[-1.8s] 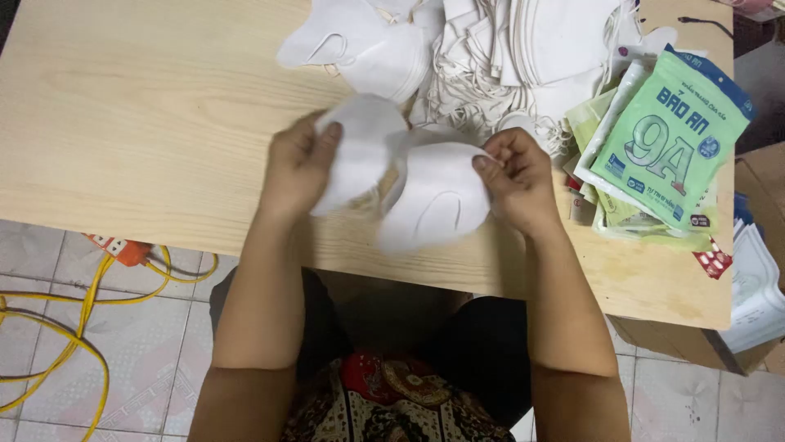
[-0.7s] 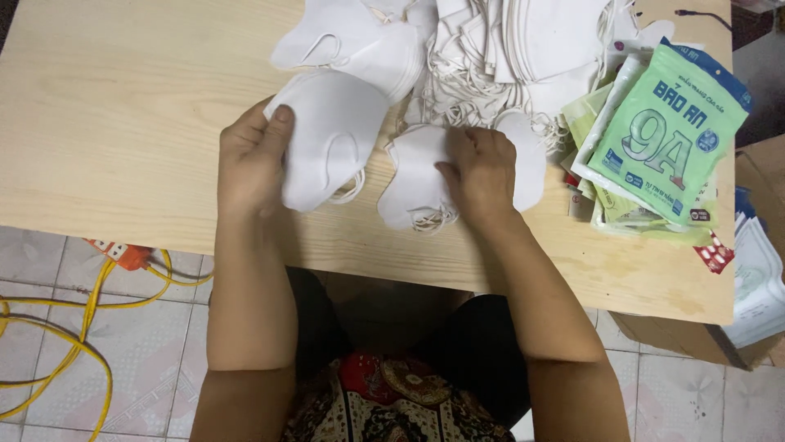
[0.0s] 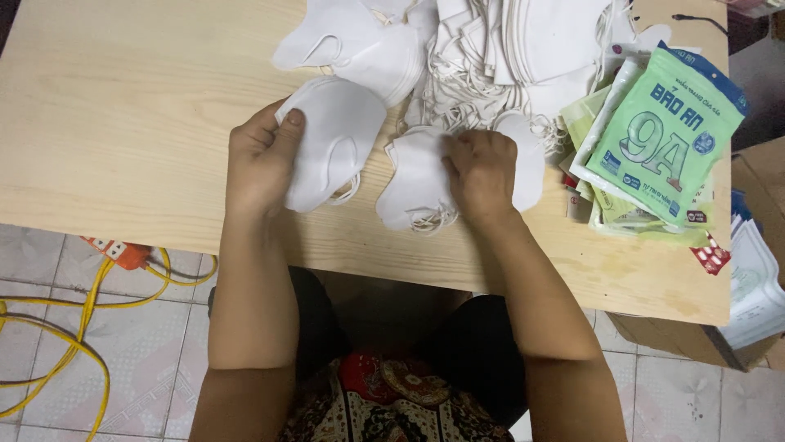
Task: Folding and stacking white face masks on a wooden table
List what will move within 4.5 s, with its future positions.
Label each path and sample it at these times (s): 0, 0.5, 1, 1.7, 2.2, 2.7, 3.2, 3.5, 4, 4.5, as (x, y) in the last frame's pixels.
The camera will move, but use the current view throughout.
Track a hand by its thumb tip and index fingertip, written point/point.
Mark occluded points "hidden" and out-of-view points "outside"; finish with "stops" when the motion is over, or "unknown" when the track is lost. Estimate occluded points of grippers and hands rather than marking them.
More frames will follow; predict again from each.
stack of white face masks: (331, 140) (359, 159) (397, 191) (338, 143) (347, 148) (398, 189) (360, 156) (341, 143) (339, 145) (393, 188)
white face mask: (417, 176) (424, 196) (399, 192) hidden hidden hidden hidden hidden hidden hidden
white face mask: hidden hidden hidden (417, 177) (432, 182) (400, 190) hidden hidden hidden hidden
white face mask: hidden hidden hidden hidden hidden hidden (420, 183) (420, 183) (424, 178) (405, 191)
left hand: (295, 110)/(304, 101) (341, 134)/(350, 127) (384, 161)/(390, 160) (301, 115)/(310, 105) (319, 122)/(326, 111) (378, 161)/(384, 161) (334, 128)/(342, 121) (307, 115)/(313, 107) (309, 116)/(315, 107) (364, 159)/(369, 156)
right hand: (445, 157)/(449, 146) (460, 163)/(468, 153) (440, 166)/(446, 160) (442, 173)/(448, 144) (468, 160)/(471, 150) (444, 166)/(448, 162) (438, 157)/(447, 143) (443, 169)/(450, 145) (462, 152)/(464, 148) (450, 160)/(453, 154)

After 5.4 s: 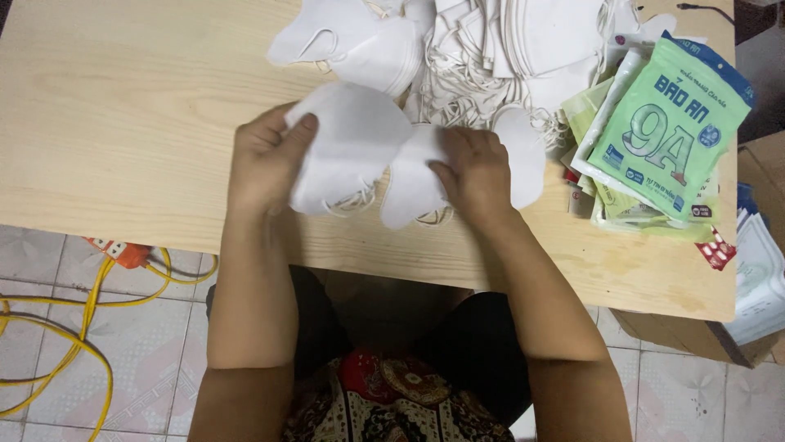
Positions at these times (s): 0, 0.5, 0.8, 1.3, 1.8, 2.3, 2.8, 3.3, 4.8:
stack of white face masks: (346, 145) (334, 140) (348, 151) (388, 184) (390, 184) (394, 183) (379, 168) (361, 154) (406, 187)
white face mask: (416, 176) (415, 177) (433, 196) (401, 187) hidden hidden hidden hidden hidden
left hand: (310, 117)/(314, 107) (299, 112)/(302, 101) (330, 128)/(333, 115) (375, 154)/(378, 136) (384, 153)/(386, 129) (376, 152)/(383, 129) (351, 140)/(336, 91) (304, 100)/(342, 131) (397, 175)/(402, 152)
right hand: (432, 162)/(444, 134) (441, 149)/(440, 151) (461, 168)/(465, 155) (433, 160)/(438, 156) (431, 159)/(436, 158) (425, 160)/(438, 157) (451, 153)/(441, 129) (387, 185)/(380, 169) (421, 191)/(422, 164)

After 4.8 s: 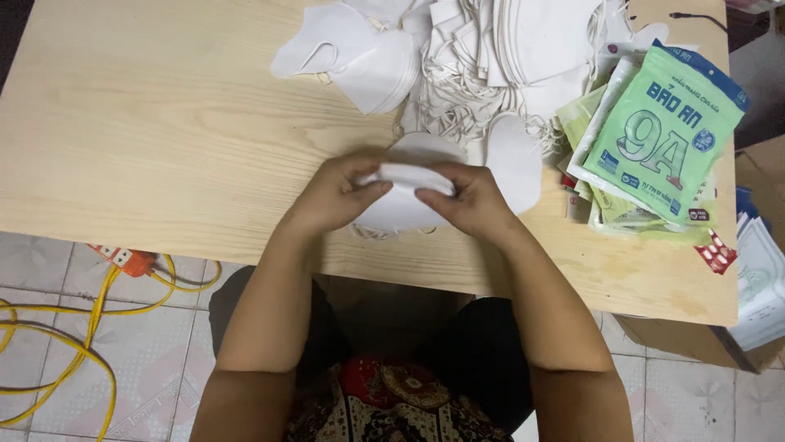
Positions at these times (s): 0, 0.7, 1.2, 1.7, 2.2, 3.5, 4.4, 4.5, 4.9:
stack of white face masks: (405, 194) (367, 176) (380, 185) (385, 187) stops
left hand: (396, 182)/(400, 159) (360, 122)/(360, 125) (367, 124)/(392, 132) (370, 126)/(400, 134) (382, 125)/(395, 130) (378, 125)/(383, 125) (376, 120)/(377, 121) (376, 120)/(377, 122) (376, 125)/(374, 127)
right hand: (419, 198)/(419, 171) (380, 226)/(384, 184) (412, 189)/(416, 146) (407, 198)/(409, 169) (399, 199)/(401, 173) (399, 196)/(397, 167) (414, 184)/(409, 152) (417, 188)/(402, 171) (409, 188)/(406, 154)

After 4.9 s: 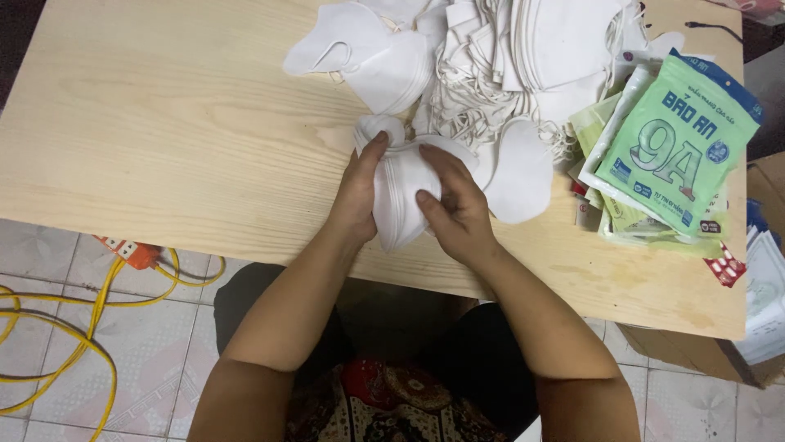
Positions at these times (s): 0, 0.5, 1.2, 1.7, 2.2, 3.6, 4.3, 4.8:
stack of white face masks: (400, 188) (400, 188) (400, 189) (400, 188) (409, 178) (260, 67) (127, 95) (423, 148)
green Bao An 9A pouch: (677, 144) (677, 144) (677, 144) (677, 144) (677, 144) (683, 155) (333, 159) (297, 162)
left hand: (391, 126)/(387, 128) (390, 125)/(387, 124) (391, 125)/(390, 125) (388, 125)/(391, 125) (402, 127)/(367, 108) (288, 108)/(277, 85) (190, 133)/(172, 118) (430, 191)/(403, 215)
right hand: (422, 190)/(420, 157) (414, 197)/(412, 170) (422, 193)/(414, 162) (413, 198)/(406, 171) (432, 188)/(450, 146) (721, 122)/(730, 112) (381, 165)/(398, 173) (430, 169)/(436, 161)

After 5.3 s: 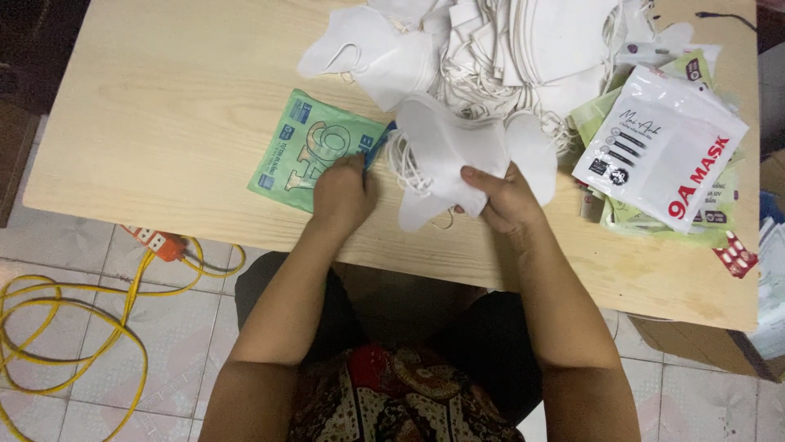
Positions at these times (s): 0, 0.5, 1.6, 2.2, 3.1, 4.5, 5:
stack of white face masks: (448, 157) (403, 184) (411, 186) hidden hidden hidden hidden
green Bao An 9A pouch: (316, 152) (310, 161) (337, 175) (355, 207) (388, 205) (193, 56) (196, 57)
left hand: (370, 174)/(362, 160) (356, 169)/(353, 163) (399, 189)/(400, 167) (432, 222)/(442, 198) (373, 158)/(375, 163) (245, 69)/(207, 47) (413, 109)/(393, 32)
right hand: (457, 172)/(458, 154) (417, 195)/(418, 176) (395, 209)/(387, 196) (386, 205)/(383, 191) (418, 173)/(430, 143) (467, 146)/(463, 136) (467, 152)/(467, 139)

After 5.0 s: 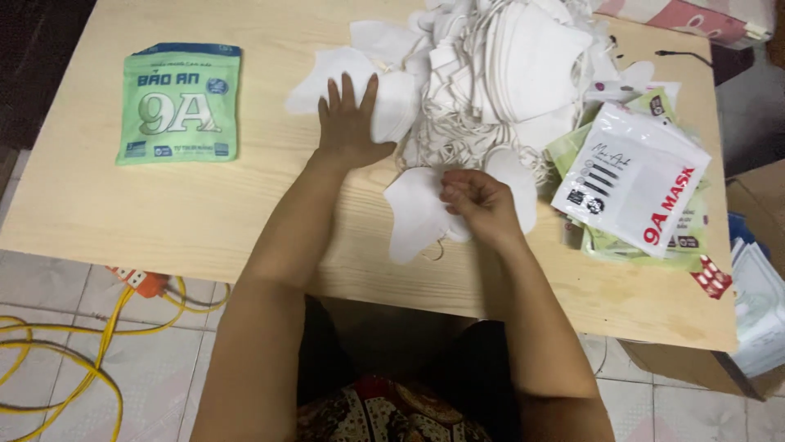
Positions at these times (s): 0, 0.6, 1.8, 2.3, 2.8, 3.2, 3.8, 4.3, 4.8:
small pile of white face masks: (386, 106) (359, 97) (428, 170) stops
white face mask: hidden hidden (415, 193) (381, 203) (394, 219) (395, 220) (362, 197) (379, 211) (384, 205)
white face mask: hidden hidden hidden (454, 188) (452, 187) (448, 192) (443, 205) (446, 201) (453, 242)
left hand: (393, 148)/(373, 78) (351, 145)/(342, 101) (384, 193)/(383, 177) (352, 182)/(362, 172) (379, 198)/(391, 193) (375, 196)/(385, 191) (341, 178)/(352, 177) (361, 190)/(371, 188) (364, 197)/(373, 192)
right hand: (446, 191)/(446, 178) (453, 181)/(453, 172) (451, 187)/(458, 186) (476, 182)/(491, 172) (466, 189)/(480, 165) (470, 178)/(474, 171) (471, 172)/(475, 163) (459, 183)/(468, 165) (471, 224)/(472, 210)

